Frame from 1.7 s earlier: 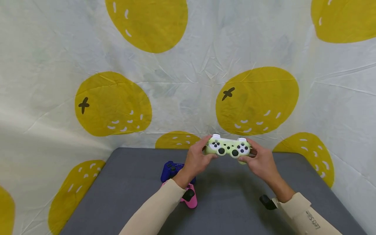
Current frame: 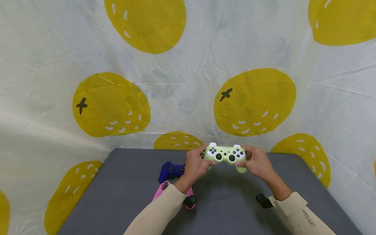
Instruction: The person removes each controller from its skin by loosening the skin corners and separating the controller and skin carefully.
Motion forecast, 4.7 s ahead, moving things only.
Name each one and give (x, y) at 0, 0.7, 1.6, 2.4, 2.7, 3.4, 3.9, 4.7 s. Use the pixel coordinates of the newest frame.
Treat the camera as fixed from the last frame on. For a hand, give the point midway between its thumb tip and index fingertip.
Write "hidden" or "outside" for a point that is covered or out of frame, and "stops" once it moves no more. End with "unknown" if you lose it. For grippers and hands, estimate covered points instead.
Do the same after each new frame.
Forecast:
white game controller: (225, 153) (224, 157) (225, 161) (225, 163) (224, 164) (224, 166) (223, 168) (222, 170)
light green silicone controller skin: (225, 155) (224, 159) (225, 163) (225, 165) (224, 166) (224, 168) (223, 170) (222, 172)
left hand: (216, 154) (216, 158) (218, 164) (217, 166) (217, 166) (216, 169) (216, 170) (215, 173)
right hand: (242, 155) (240, 160) (240, 164) (239, 167) (239, 167) (238, 170) (237, 171) (236, 173)

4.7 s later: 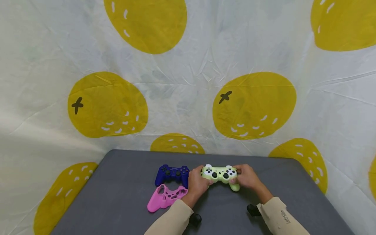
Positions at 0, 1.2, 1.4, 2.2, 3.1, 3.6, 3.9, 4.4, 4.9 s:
right hand: (234, 177) (235, 176) (235, 176) (235, 175) (233, 174) (228, 169) (231, 168) (233, 172) (233, 174)

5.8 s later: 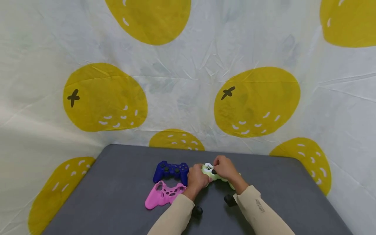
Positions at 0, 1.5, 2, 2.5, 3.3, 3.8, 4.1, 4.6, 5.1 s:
white game controller: (213, 170) (218, 169) stops
right hand: (218, 168) (226, 169) (234, 179) (235, 180) (236, 184) stops

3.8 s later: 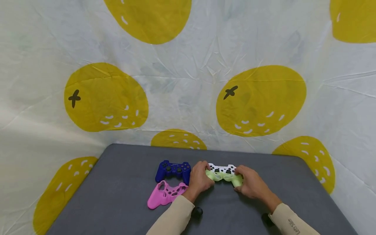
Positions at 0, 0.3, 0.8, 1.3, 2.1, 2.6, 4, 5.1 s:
light green silicone controller skin: (223, 176) (223, 175) (222, 173) (223, 175) (224, 179) (224, 177) (224, 181) (223, 188)
right hand: (239, 185) (239, 183) (239, 181) (240, 183) (241, 185) (242, 181) (243, 188) (240, 193)

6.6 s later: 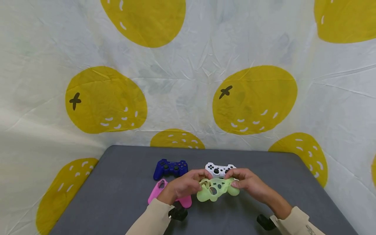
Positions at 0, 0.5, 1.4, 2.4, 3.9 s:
light green silicone controller skin: (218, 187) (221, 188) (220, 191) (223, 194) (227, 197)
right hand: (232, 183) (236, 186) (238, 181) (238, 179) (241, 189)

